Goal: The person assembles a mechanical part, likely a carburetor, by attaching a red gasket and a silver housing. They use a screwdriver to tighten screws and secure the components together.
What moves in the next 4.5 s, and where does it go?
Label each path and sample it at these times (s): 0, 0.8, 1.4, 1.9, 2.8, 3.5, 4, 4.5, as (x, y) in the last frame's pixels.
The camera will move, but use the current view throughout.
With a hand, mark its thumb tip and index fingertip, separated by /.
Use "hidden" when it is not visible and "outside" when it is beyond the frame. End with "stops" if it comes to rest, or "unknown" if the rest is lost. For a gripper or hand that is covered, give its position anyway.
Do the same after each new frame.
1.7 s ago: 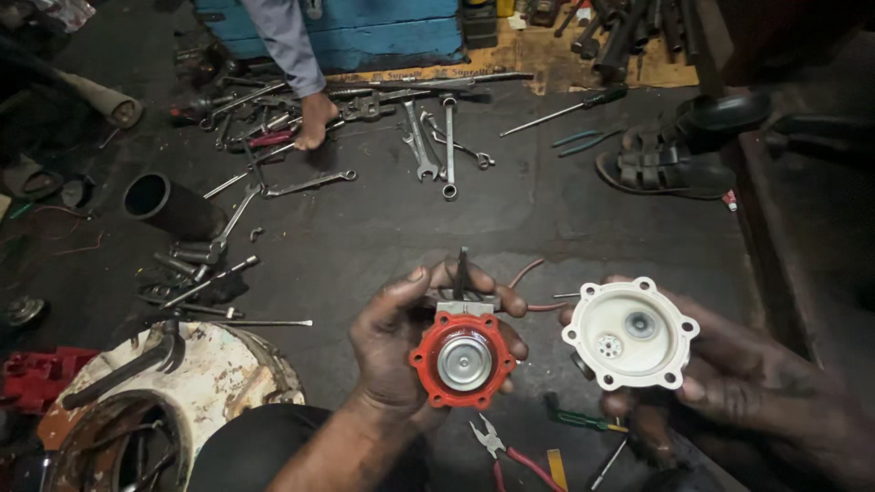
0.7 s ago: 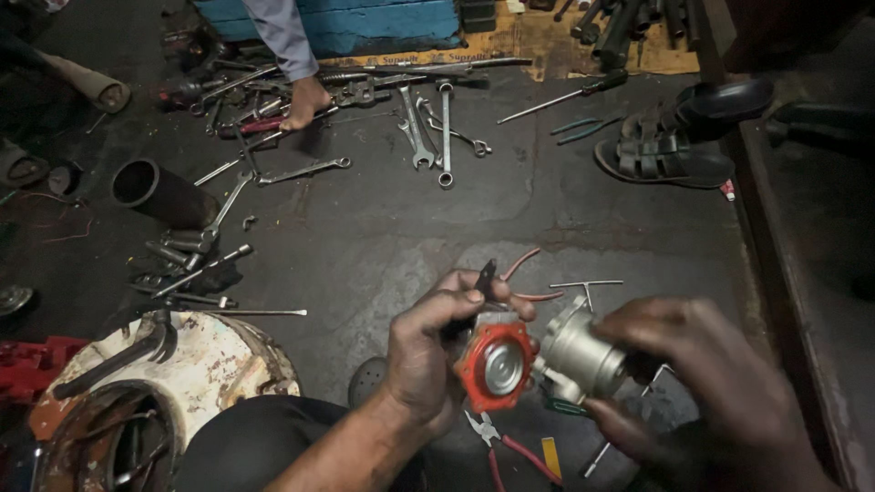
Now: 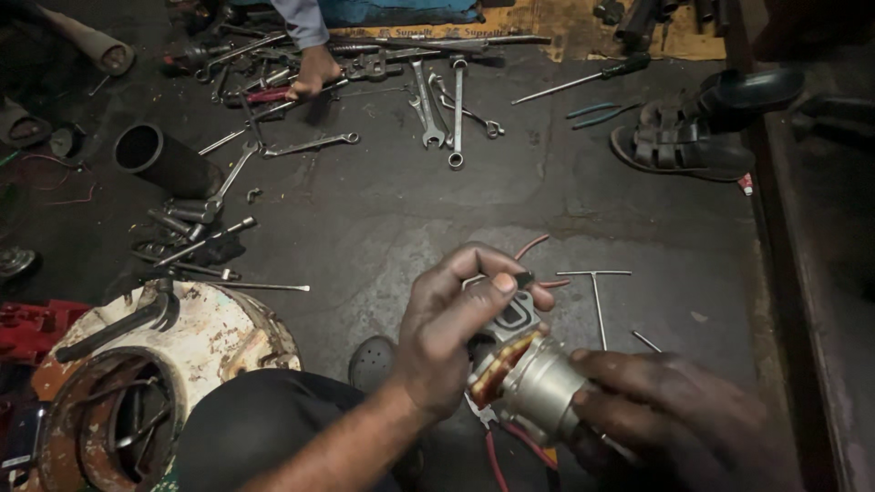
pump body with red gasket: (502, 342) (503, 335) (501, 329) (512, 328) (507, 327) (514, 342) (522, 357) (522, 357)
silver domed housing cover: (550, 391) (549, 394) (560, 344) (568, 330) (562, 328) (572, 351) (575, 367) (576, 375)
left hand: (500, 281)/(524, 280) (501, 284)/(523, 278) (512, 293)/(506, 263) (525, 289)/(522, 280) (527, 299)/(526, 290) (531, 279)/(561, 302) (544, 289)/(539, 296) (545, 334)/(531, 289)
right hand: (579, 443)/(583, 399) (553, 452)/(580, 398) (572, 385)/(598, 316) (599, 364)/(601, 299) (581, 367)/(592, 297) (540, 398)/(558, 281) (540, 406)/(541, 323) (547, 415)/(537, 333)

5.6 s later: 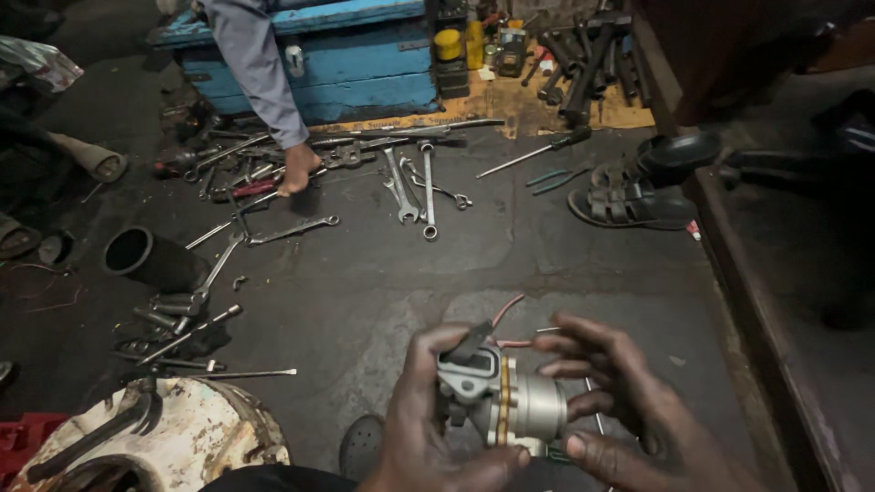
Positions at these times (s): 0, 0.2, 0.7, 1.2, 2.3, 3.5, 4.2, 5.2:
pump body with red gasket: (479, 390) (499, 410) (521, 428) (519, 435) (541, 322) (517, 310) (508, 355) (537, 369)
silver domed housing cover: (539, 407) (545, 417) (546, 411) (542, 407) (574, 290) (463, 286) (498, 310) (535, 322)
left hand: (517, 452)/(478, 337) (531, 452)/(502, 349) (516, 480)/(525, 353) (516, 475)/(529, 337) (485, 323)/(484, 291) (494, 328)/(487, 268) (532, 381)/(479, 249) (575, 391)/(519, 296)
right hand: (561, 436)/(560, 325) (541, 459)/(528, 359) (518, 466)/(520, 393) (533, 403)/(506, 394) (645, 260)/(616, 252) (571, 326)/(521, 245) (545, 313)/(502, 310) (595, 283)/(530, 291)

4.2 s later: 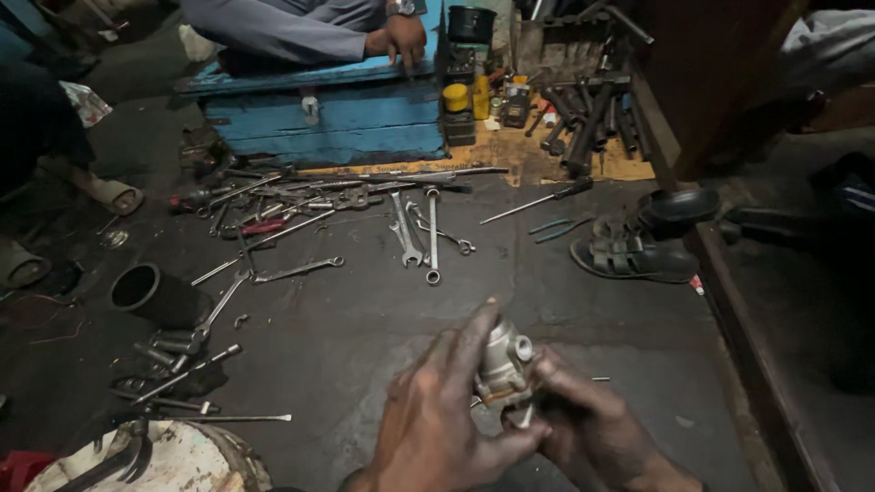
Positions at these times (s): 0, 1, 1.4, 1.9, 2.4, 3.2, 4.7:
pump body with red gasket: (514, 403) (542, 419) (525, 414) (521, 404) (534, 391) (528, 413) (527, 420)
silver domed housing cover: (505, 358) (541, 371) (523, 366) (544, 364) (573, 337) (602, 449) (607, 467)
left hand: (538, 431)/(489, 298) (580, 444)/(526, 345) (563, 434)/(508, 333) (564, 450)/(533, 346) (559, 446)/(526, 344) (552, 468)/(516, 357) (543, 467)/(503, 351)
right hand: (551, 362)/(509, 357) (599, 335)/(536, 340) (601, 355)/(561, 302) (542, 401)/(534, 319) (605, 339)/(572, 290) (557, 479)/(563, 369) (560, 488)/(574, 361)

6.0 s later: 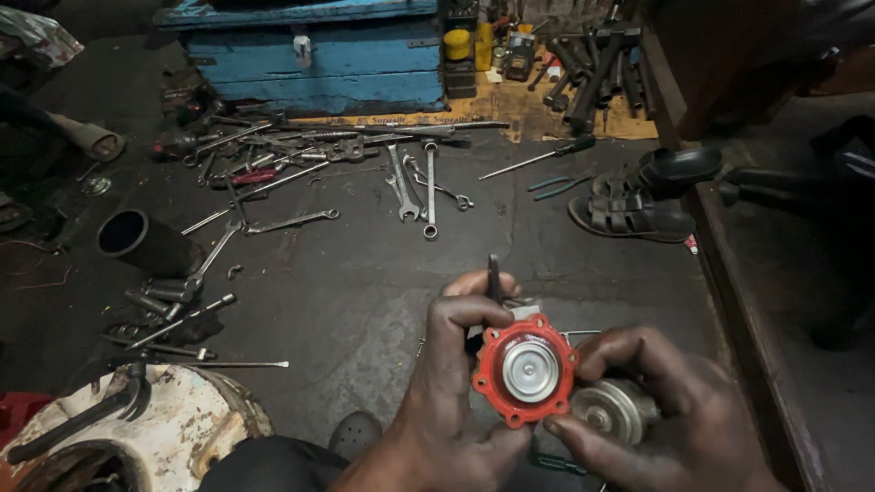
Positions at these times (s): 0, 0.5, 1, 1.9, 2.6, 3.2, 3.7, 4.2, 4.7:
pump body with red gasket: (526, 366) (532, 379) (540, 381) (517, 388) (494, 406) (495, 407) (492, 402) (485, 405) (479, 402)
silver domed housing cover: (610, 415) (603, 422) (610, 422) (595, 426) (548, 451) (550, 450) (549, 450) (644, 372) (613, 354)
left hand: (535, 413)/(502, 317) (535, 415)/(521, 312) (501, 414)/(535, 323) (468, 334)/(516, 316) (409, 304)/(504, 311) (416, 309)/(504, 312) (409, 302)/(500, 311) (397, 302)/(494, 307) (393, 302)/(490, 307)
right hand: (561, 431)/(593, 372) (549, 445)/(565, 329) (567, 452)/(569, 330) (537, 467)/(542, 340) (502, 465)/(517, 353) (508, 463)/(516, 353) (499, 468)/(517, 351) (655, 296)/(618, 302) (649, 336)/(601, 311)

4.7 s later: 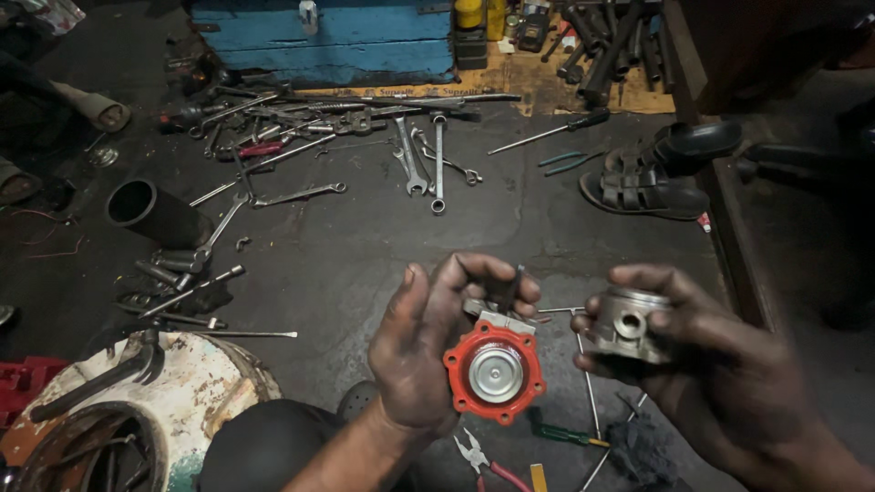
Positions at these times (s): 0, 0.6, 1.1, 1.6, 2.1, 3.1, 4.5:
pump body with red gasket: (494, 369) (499, 372) (497, 375) (516, 367) (513, 362) (502, 352) (498, 319)
silver domed housing cover: (630, 325) (559, 412) (555, 420) (568, 409) (590, 403) (617, 324) (523, 272)
left hand: (406, 267)/(505, 274) (415, 277)/(504, 275) (422, 281)/(504, 274) (492, 362)/(510, 265) (515, 366)/(507, 260) (502, 354)/(490, 252) (421, 221)/(497, 242)
right hand: (669, 307)/(618, 282) (507, 432)/(531, 322) (501, 429)/(525, 332) (514, 423)/(536, 318) (537, 435)/(590, 284) (646, 306)/(609, 291) (521, 297)/(559, 185)

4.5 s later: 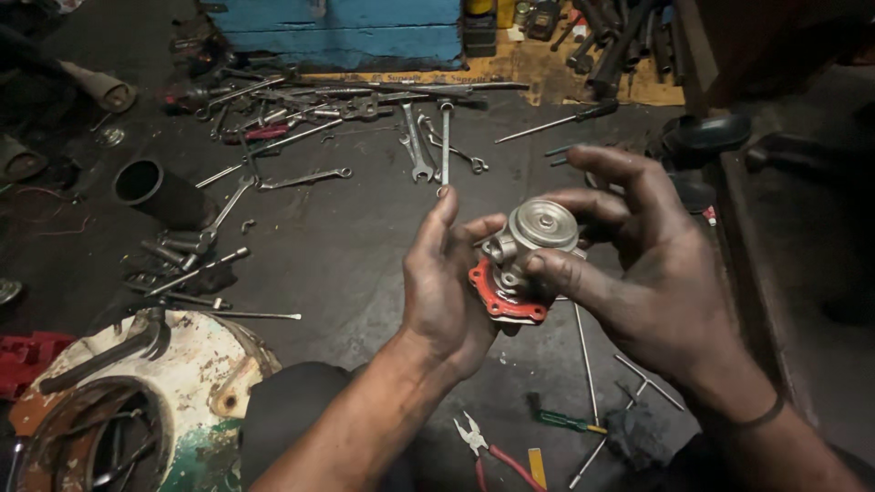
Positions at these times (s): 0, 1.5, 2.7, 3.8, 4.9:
pump body with red gasket: (509, 291) (507, 307) (504, 318) (487, 297) (505, 286)
silver domed housing cover: (537, 242) (517, 262) (511, 274) (476, 256) (522, 298)
left hand: (437, 193)/(509, 217) (488, 207)/(542, 228) (495, 226)/(541, 234) (454, 218)/(489, 230) (524, 278)/(501, 225)
right hand: (535, 265)/(576, 157) (516, 283)/(537, 177) (510, 288)/(525, 203) (520, 322)/(545, 213) (498, 357)/(510, 248)

